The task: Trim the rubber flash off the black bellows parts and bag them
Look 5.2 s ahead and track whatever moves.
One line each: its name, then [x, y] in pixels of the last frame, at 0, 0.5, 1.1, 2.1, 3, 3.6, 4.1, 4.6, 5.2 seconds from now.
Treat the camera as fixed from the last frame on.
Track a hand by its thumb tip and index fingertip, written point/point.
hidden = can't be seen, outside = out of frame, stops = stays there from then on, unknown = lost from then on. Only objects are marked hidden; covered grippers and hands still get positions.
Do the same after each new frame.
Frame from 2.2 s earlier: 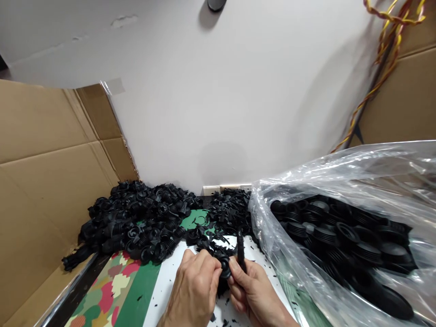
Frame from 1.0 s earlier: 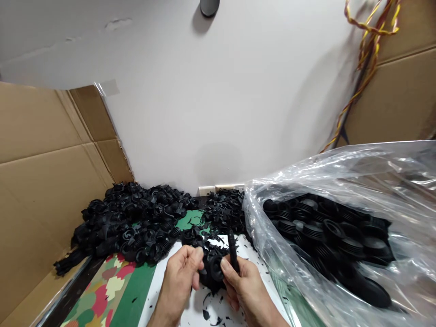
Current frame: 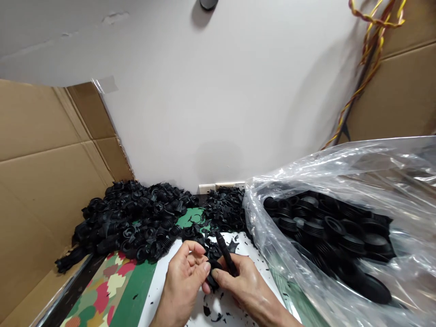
left hand: [211, 260]/[204, 254] [216, 261]/[208, 262] [215, 260]/[206, 264] [207, 270]/[210, 286] [204, 266]/[212, 278] [204, 269]/[214, 285] [205, 265]/[208, 281] [212, 262]/[206, 279] [188, 259]/[191, 253]
right hand: [214, 269]/[221, 276] [220, 277]/[224, 283] [217, 273]/[227, 282] [213, 276]/[220, 281] [215, 264]/[225, 277] [211, 267]/[224, 279] [215, 263]/[224, 278] [211, 266]/[223, 280] [211, 263]/[225, 279]

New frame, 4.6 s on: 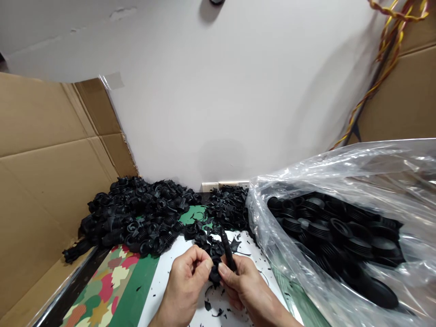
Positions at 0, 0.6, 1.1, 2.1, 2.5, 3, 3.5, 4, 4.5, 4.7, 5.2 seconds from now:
left hand: [214, 258]/[208, 274] [190, 254]/[193, 249] [196, 267]/[203, 254] [207, 276]/[211, 252] [211, 277]/[215, 256] [213, 276]/[213, 254] [207, 275]/[206, 254] [206, 276]/[206, 257] [208, 280]/[213, 265] [209, 279]/[213, 264] [213, 274]/[213, 256]
right hand: [213, 262]/[224, 275] [213, 259]/[226, 275] [212, 260]/[225, 274] [215, 258]/[218, 276] [218, 256]/[217, 260] [215, 265]/[217, 275] [216, 264]/[219, 277] [213, 263]/[215, 277] [214, 262]/[219, 278] [217, 256]/[226, 275] [220, 254]/[228, 274]

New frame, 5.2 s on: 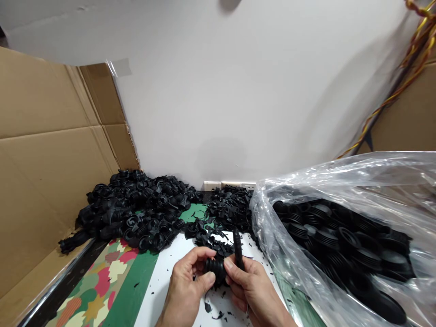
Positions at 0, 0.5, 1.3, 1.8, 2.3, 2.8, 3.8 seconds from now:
black-handled trimming tool: [239, 257] [237, 257] [234, 259] [253, 249] [254, 257] [252, 257] [250, 263]
left hand: [215, 274]/[216, 256] [221, 285]/[224, 262] [212, 274]/[215, 268] [208, 272]/[212, 271] [208, 269]/[215, 273] [209, 269]/[214, 269] [208, 271]/[215, 274]
right hand: [225, 255]/[230, 275] [223, 257]/[225, 274] [218, 259]/[225, 279] [242, 246]/[233, 244] [232, 262]/[231, 258] [230, 256]/[229, 262] [226, 264]/[228, 264]

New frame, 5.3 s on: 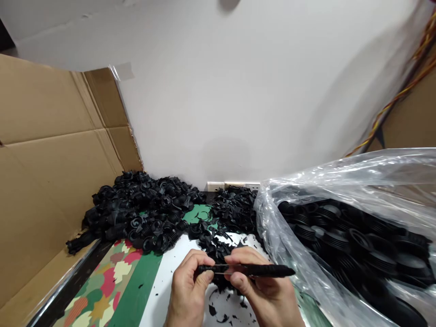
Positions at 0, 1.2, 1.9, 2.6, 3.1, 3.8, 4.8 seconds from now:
black-handled trimming tool: [258, 270] [267, 250] [236, 269] [245, 260] [258, 270] [254, 284] [236, 266]
right hand: [234, 273]/[230, 262] [249, 244]/[246, 258] [221, 265]/[223, 277] [229, 257]/[226, 269] [234, 270]/[231, 262] [227, 279]/[224, 276] [219, 266]/[219, 278]

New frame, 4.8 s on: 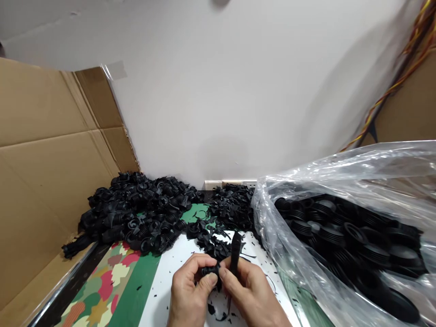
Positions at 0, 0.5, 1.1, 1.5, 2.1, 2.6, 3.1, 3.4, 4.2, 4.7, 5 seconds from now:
black-handled trimming tool: [234, 264] [236, 262] [235, 264] [234, 267] [238, 265] [238, 262] [239, 260] [242, 255] [240, 263] [242, 259] [243, 258]
black ribbed rubber bellows: [213, 274] [213, 268] [215, 273] [216, 276] [215, 269] [215, 265] [216, 264] [212, 263] [218, 268] stops
left hand: [214, 274]/[215, 265] [214, 269]/[213, 255] [209, 265]/[212, 269] [203, 270]/[215, 270] [199, 263]/[205, 275] [213, 271]/[213, 255] [213, 271]/[210, 252] [209, 256]/[206, 255] [222, 279]/[220, 256] [221, 276]/[216, 258] [222, 275]/[216, 259]
right hand: [217, 265]/[217, 277] [220, 260]/[221, 275] [219, 263]/[220, 276] [219, 267]/[218, 276] [222, 260]/[223, 274] [223, 260]/[223, 274] [224, 257]/[227, 275] [230, 251]/[224, 269] [221, 260]/[225, 276] [226, 253]/[236, 274] [227, 252]/[236, 271]

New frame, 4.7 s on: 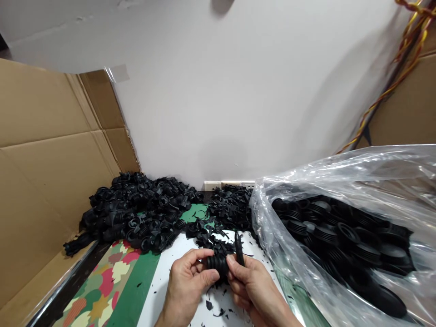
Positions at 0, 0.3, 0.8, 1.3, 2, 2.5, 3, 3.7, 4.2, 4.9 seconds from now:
black-handled trimming tool: [240, 256] [240, 255] [240, 255] [237, 255] [238, 257] [232, 258] [229, 255] [239, 250] [340, 225] [375, 241]
black ribbed rubber bellows: [217, 264] [219, 264] [219, 263] [219, 265] [217, 263] [217, 271] [210, 264] [214, 265] [327, 242] hidden
black rubber bellows with ragged flash: hidden hidden hidden hidden hidden hidden hidden hidden [235, 270] [212, 257]
left hand: [219, 273]/[215, 256] [220, 272]/[215, 257] [218, 269]/[216, 253] [216, 270]/[217, 259] [215, 267]/[212, 259] [213, 257]/[209, 271] [204, 246]/[202, 266] [200, 247]/[196, 265] [222, 266]/[227, 272] [206, 242]/[209, 238]
right hand: [224, 250]/[233, 271] [225, 249]/[234, 269] [223, 250]/[234, 270] [225, 250]/[231, 274] [224, 253]/[229, 267] [222, 251]/[228, 282] [217, 251]/[225, 274] [225, 248]/[235, 263] [325, 223]/[330, 235] [331, 230]/[292, 225]

